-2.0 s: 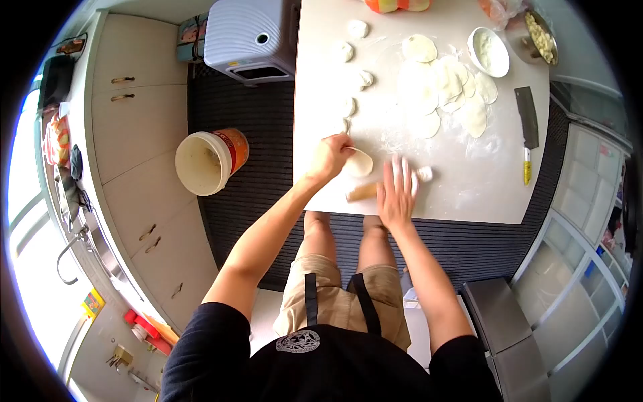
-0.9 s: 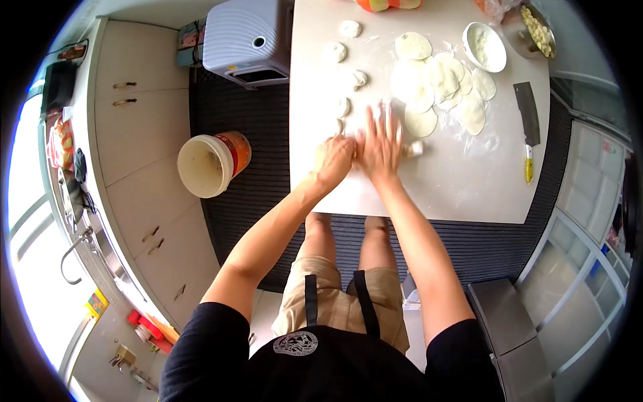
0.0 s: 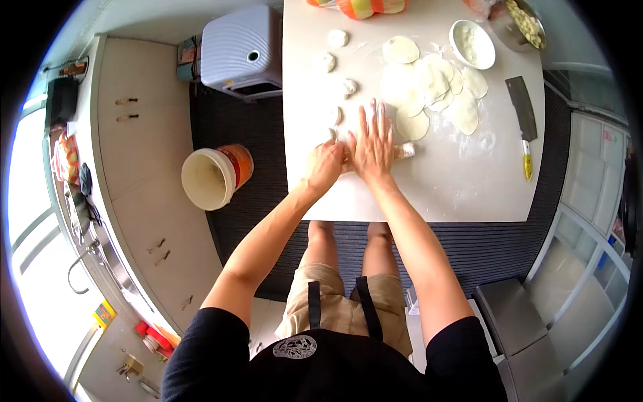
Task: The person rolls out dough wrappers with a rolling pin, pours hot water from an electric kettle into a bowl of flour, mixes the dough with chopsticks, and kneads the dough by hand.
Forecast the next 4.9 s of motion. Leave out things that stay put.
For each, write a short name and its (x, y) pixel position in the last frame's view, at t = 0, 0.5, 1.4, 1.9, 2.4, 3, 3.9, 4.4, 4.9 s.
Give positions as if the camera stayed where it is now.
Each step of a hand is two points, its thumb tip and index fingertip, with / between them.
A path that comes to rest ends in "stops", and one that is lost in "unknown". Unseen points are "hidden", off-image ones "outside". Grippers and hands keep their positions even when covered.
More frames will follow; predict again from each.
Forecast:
wooden rolling pin: (374, 158) (378, 171) (446, 182) (446, 182) (421, 189) (418, 196) (417, 170) (415, 185) (414, 197)
piece of white dough: (327, 135) (327, 135) (327, 135) (327, 135) (342, 149) (400, 177) (399, 175) (399, 174) (394, 172)
left hand: (346, 158)/(340, 156) (350, 154)/(349, 151) (470, 56)/(472, 53) (406, 155)/(412, 153) (353, 155)/(351, 143) (400, 170)/(396, 168) (397, 166)/(395, 163) (393, 166)/(392, 165) (386, 166)/(384, 163)
right hand: (349, 136)/(364, 109) (355, 158)/(373, 132) (444, 191)/(454, 172) (446, 190)/(454, 174) (411, 195)/(425, 181) (419, 191)/(427, 168) (410, 146)/(421, 123) (414, 171)/(421, 149) (415, 194)/(423, 172)

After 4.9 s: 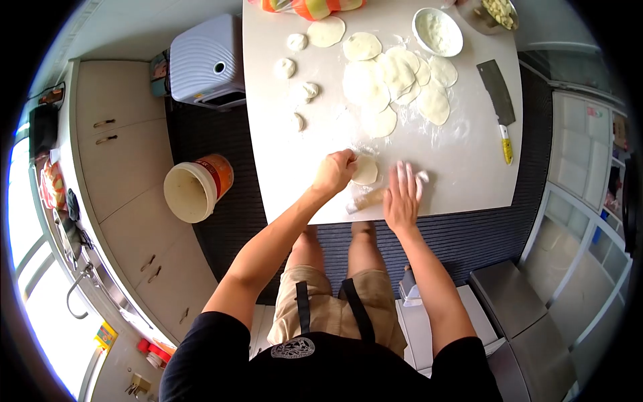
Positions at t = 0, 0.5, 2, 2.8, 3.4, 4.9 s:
wooden rolling pin: (387, 193) (383, 163) (381, 192) (379, 193) (382, 186) (377, 185)
piece of white dough: (364, 170) hidden (358, 164) (363, 130) (355, 75) (355, 75)
piece of white dough: (310, 89) (310, 89) (310, 89) (310, 89) (367, 163) (359, 172)
left hand: (355, 165)/(353, 162) (357, 162)/(355, 161) (348, 157)/(347, 155) (349, 116)/(351, 111) (367, 168)/(368, 161) (355, 159)/(351, 155)
right hand: (387, 190)/(394, 167) (374, 146)/(382, 121) (379, 193)/(388, 172) (374, 196)/(386, 173) (376, 187)/(387, 164) (378, 179)/(387, 156)

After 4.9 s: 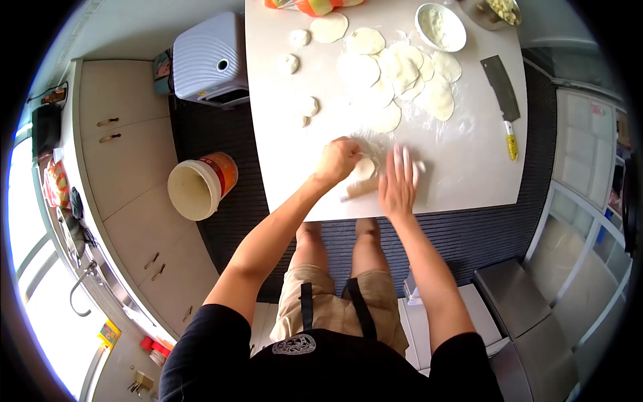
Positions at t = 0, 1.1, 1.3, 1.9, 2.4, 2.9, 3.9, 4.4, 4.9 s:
wooden rolling pin: (382, 182) (380, 164) (384, 188) (379, 163) (379, 183) (377, 166) (371, 169) (372, 184) (372, 187)
piece of white dough: (364, 169) (362, 166) (363, 163) (360, 158) (360, 155) (361, 150) (350, 153) (347, 153) (356, 119)
piece of white dough: (309, 106) (309, 106) (309, 106) (309, 106) (309, 106) (309, 106) (309, 106) (309, 106) (351, 132)
left hand: (360, 155)/(356, 151) (364, 148)/(363, 145) (356, 153)/(354, 150) (361, 150)/(356, 147) (353, 145)/(351, 144) (348, 153)/(349, 152) (347, 140)/(347, 135) (344, 141)/(340, 136) (340, 108)/(340, 99)
right hand: (383, 176)/(392, 152) (376, 143)/(384, 119) (385, 183)/(392, 160) (372, 144)/(383, 119) (378, 174)/(385, 150) (369, 149)/(379, 124) (368, 159)/(378, 134) (370, 184)/(381, 161) (367, 195)/(381, 172)

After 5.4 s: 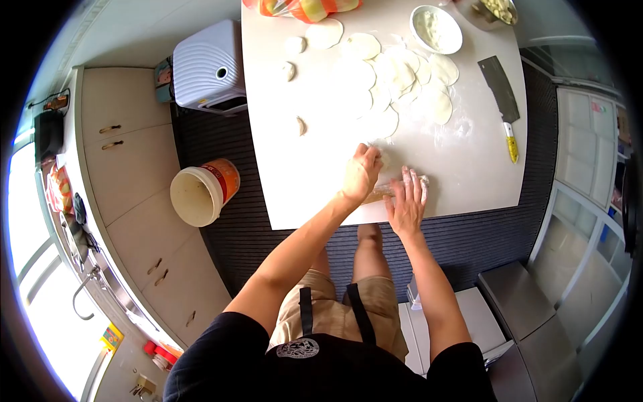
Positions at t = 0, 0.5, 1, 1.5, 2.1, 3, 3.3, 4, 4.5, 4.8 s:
wooden rolling pin: (387, 191) (390, 184) (389, 167) (386, 194) (386, 158) (379, 174) (381, 154) (376, 177) (375, 151) (374, 175)
piece of white dough: (378, 161) (378, 168) (378, 168) (378, 168) (373, 165) (365, 161) (363, 159) (358, 156) (353, 155) (350, 155)
left hand: (379, 163)/(377, 158) (377, 171)/(376, 168) (378, 159)/(376, 156) (375, 159)/(373, 155) (369, 153)/(367, 151) (366, 148)/(362, 144) (358, 145)/(355, 145) (350, 148)/(347, 142) (356, 143)/(353, 138) (340, 146)/(339, 142)
right hand: (387, 197)/(394, 176) (393, 172)/(401, 148) (388, 148)/(398, 125) (395, 188)/(402, 165) (384, 132)/(397, 109) (382, 161)/(391, 139) (374, 121)/(391, 98) (377, 163)/(385, 140) (370, 116)/(384, 94) (374, 165)/(383, 143)

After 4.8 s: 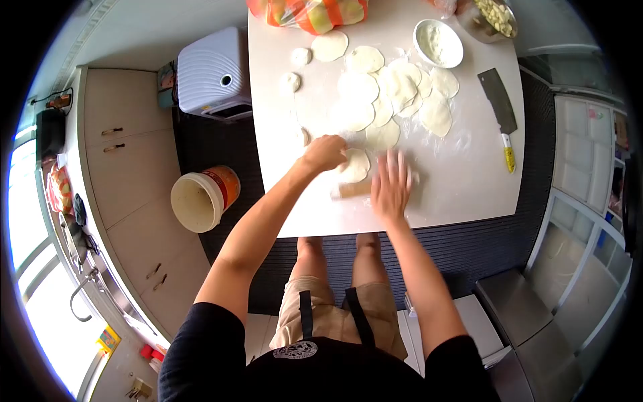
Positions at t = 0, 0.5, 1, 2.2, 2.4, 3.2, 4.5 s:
wooden rolling pin: (376, 186) (376, 167) (371, 190) (392, 180) (390, 190) (388, 193) (384, 190)
piece of white dough: (353, 166) (355, 157) (338, 83) stops
piece of white dough: (301, 137) (301, 137) (298, 137) (378, 174) (379, 173) (372, 169) (362, 170)
left hand: (343, 157)/(342, 153) (345, 162)/(339, 158) (295, 130)/(290, 127) (374, 172)/(374, 170) (375, 166)/(372, 163) (365, 161)/(362, 161) (354, 163)/(352, 160)
right hand: (375, 176)/(384, 155) (368, 141)/(383, 120) (370, 190)/(380, 170) (388, 166)/(395, 142) (392, 183)/(399, 160) (392, 189)/(400, 167) (385, 189)/(393, 168)

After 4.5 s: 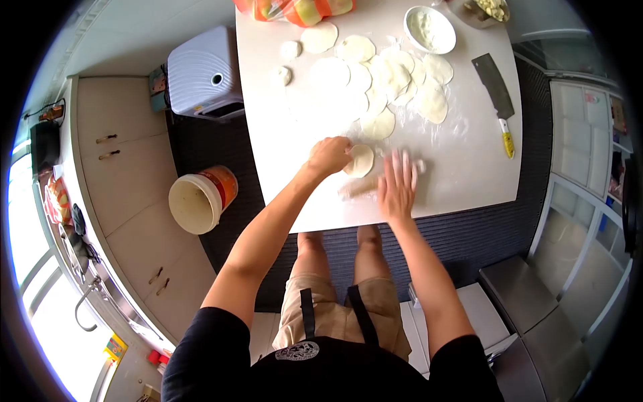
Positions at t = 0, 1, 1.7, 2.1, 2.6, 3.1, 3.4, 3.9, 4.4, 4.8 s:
wooden rolling pin: (382, 181) (375, 148) (375, 166) (375, 177) (375, 178) (375, 181) (377, 188) (376, 187) (384, 191) (395, 173)
piece of white dough: (359, 161) hidden (351, 152) (346, 154) (406, 114) (421, 95) stops
piece of white dough: (281, 76) (281, 76) (281, 76) (281, 76) (281, 76) (312, 112) (332, 136) (362, 176) (381, 146) (378, 163)
left hand: (349, 154)/(347, 151) (351, 143)/(348, 140) (339, 147)/(332, 146) (336, 149)/(329, 147) (396, 102)/(396, 95) (316, 140)/(322, 118) (345, 179)/(366, 175) (354, 183)/(364, 171) (384, 144)/(385, 137) (377, 168)/(374, 165)
right hand: (383, 179)/(390, 157) (362, 123)/(373, 99) (366, 156)/(375, 132) (368, 179)/(379, 154) (366, 185)/(378, 161) (367, 189)/(376, 168) (374, 200)/(380, 178) (373, 198)/(379, 176) (382, 199)/(387, 183) (387, 160)/(397, 138)

